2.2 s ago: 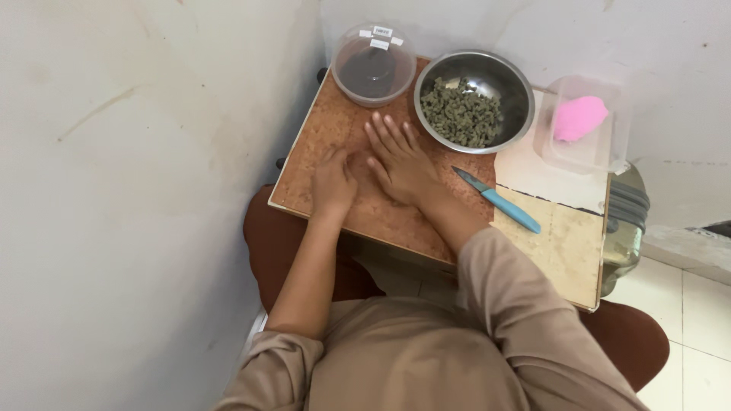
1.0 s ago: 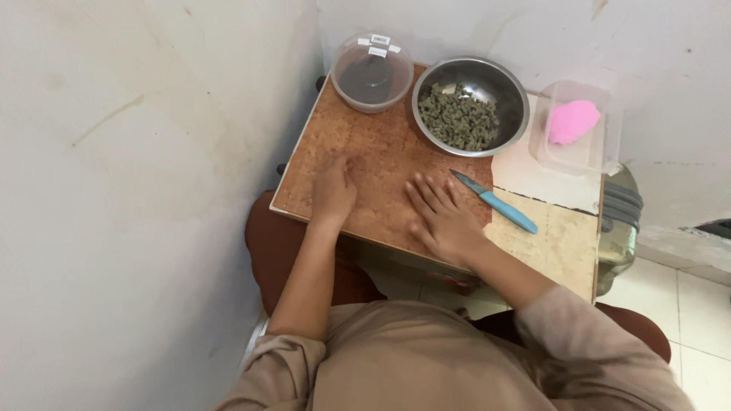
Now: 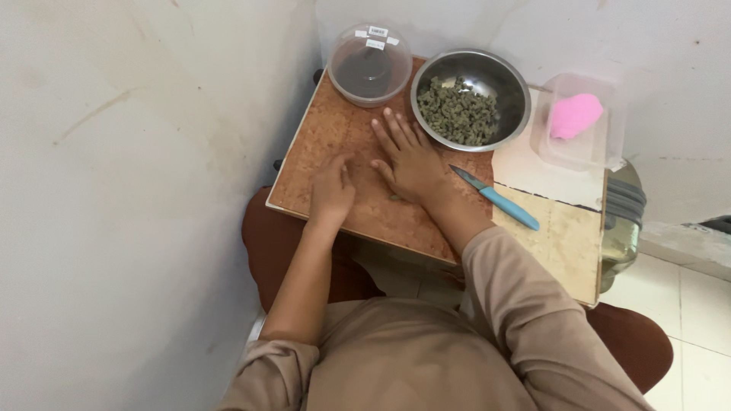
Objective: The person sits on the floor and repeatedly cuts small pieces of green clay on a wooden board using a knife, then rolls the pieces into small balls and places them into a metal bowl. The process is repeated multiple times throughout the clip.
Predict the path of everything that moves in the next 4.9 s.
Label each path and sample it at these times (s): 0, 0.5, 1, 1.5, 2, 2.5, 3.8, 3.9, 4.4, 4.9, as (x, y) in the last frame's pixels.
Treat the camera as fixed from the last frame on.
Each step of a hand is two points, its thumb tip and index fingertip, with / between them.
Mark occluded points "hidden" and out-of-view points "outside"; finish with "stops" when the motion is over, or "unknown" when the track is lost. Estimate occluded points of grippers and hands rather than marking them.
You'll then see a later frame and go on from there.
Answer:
knife with blue handle: (496, 198) (496, 198) (496, 198) (496, 198) (496, 198) (496, 198) (477, 197) (465, 201) (435, 201) (432, 206)
thin roll of green clay: (395, 198) (398, 210) (411, 198) (400, 190) (389, 205) (383, 191) (417, 189) (417, 182) (414, 183) (410, 185)
left hand: (343, 168)/(351, 153) (346, 164)/(349, 150) (392, 202)/(395, 187) (379, 203)/(377, 180) (369, 182)/(367, 178) (360, 171)/(362, 167) (415, 191)/(411, 184) (415, 185)/(411, 180) stops
right hand: (374, 162)/(377, 121) (379, 178)/(375, 147) (435, 200)/(432, 191) (427, 179)/(418, 159) (392, 177)/(391, 138) (380, 160)/(380, 123) (486, 208)/(493, 201) (470, 209)/(478, 203) (441, 218)/(442, 193) (441, 227)/(443, 198)

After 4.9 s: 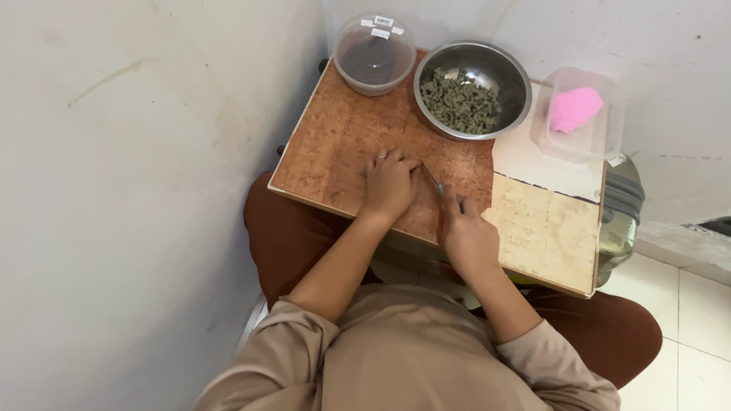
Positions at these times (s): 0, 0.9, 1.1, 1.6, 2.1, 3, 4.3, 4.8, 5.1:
knife with blue handle: (440, 188) (440, 171) (442, 184) (442, 177) (433, 171) (429, 184) (424, 179) (426, 186) (428, 176)
left hand: (417, 170)/(418, 166) (414, 172)/(416, 166) (414, 170)/(416, 163) (413, 171)/(412, 165) (408, 168)/(410, 160) (406, 170)/(405, 164) (396, 175)/(403, 166) stops
right hand: (446, 213)/(449, 184) (443, 188)/(444, 167) (447, 206)/(450, 182) (445, 198)/(447, 173) (437, 193)/(439, 170) (436, 206)/(435, 180) (426, 197)/(431, 177) (428, 204)/(434, 184) (430, 194)/(436, 175)

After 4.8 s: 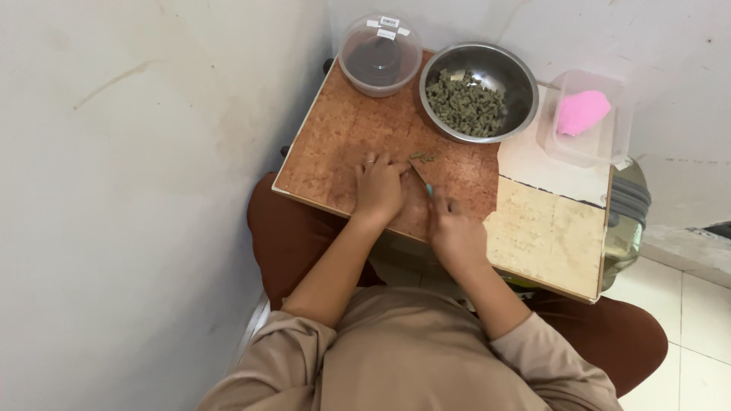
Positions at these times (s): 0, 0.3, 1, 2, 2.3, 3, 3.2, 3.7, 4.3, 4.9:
knife with blue handle: (429, 190) (431, 180) (430, 189) (427, 176) (425, 193) (418, 186) (421, 179) (416, 179) stops
left hand: (404, 175)/(408, 168) (404, 175)/(408, 169) (404, 173)/(404, 169) (396, 175)/(405, 167) (398, 173)/(402, 165) (400, 172)/(400, 166) (401, 174)/(398, 170) (398, 175)/(399, 168) (396, 173)/(396, 168) (397, 173)/(391, 172)
right hand: (431, 207)/(437, 187) (433, 197)/(439, 178) (433, 207)/(438, 188) (429, 192)/(435, 174) (430, 211)/(435, 191) (420, 202)/(426, 182) (423, 199)/(429, 180) (420, 197)/(425, 178) stops

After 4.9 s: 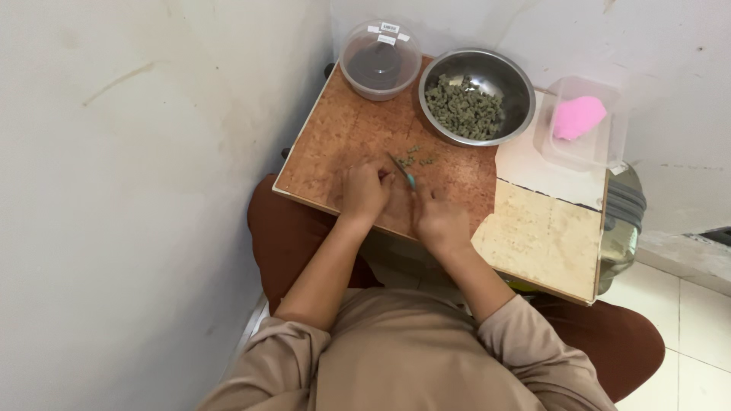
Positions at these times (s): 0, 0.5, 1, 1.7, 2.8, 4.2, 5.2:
knife with blue handle: (410, 180) (406, 184) (409, 192) (411, 184) (403, 187) (476, 141) (540, 195)
small green clay pieces: (415, 158) (415, 158) (415, 158) (415, 158) (415, 158) (467, 110) hidden
left hand: (393, 175)/(388, 174) (390, 173)/(389, 171) (390, 175)/(387, 172) (389, 173)/(386, 172) (385, 173)/(382, 172) (456, 133)/(453, 107) (461, 148)/(467, 138)
right hand: (414, 195)/(417, 179) (409, 201)/(413, 181) (412, 207)/(417, 189) (414, 201)/(418, 184) (409, 201)/(412, 186) (476, 162)/(480, 148) (549, 194)/(548, 183)

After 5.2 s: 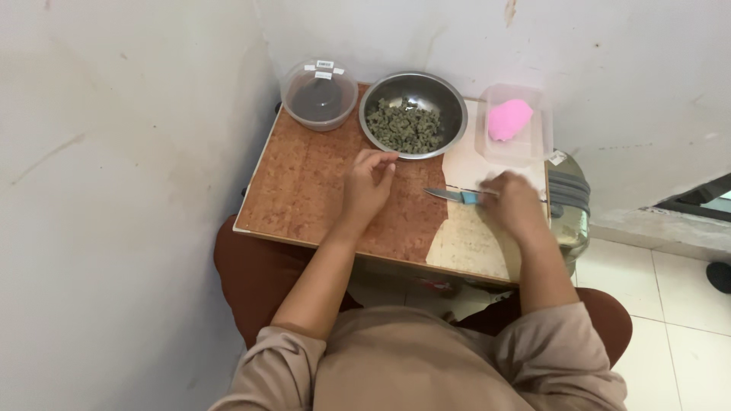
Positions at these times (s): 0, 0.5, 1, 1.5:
clear plastic box with pink clay: (514, 124) (515, 128) (438, 147) (352, 170)
left hand: (392, 165)/(396, 155) (386, 173)/(388, 164) (404, 169)/(412, 150) (355, 174)/(367, 155)
right hand: (486, 195)/(484, 185) (476, 140)/(533, 103) (428, 175)/(451, 114) (371, 210)/(373, 168)

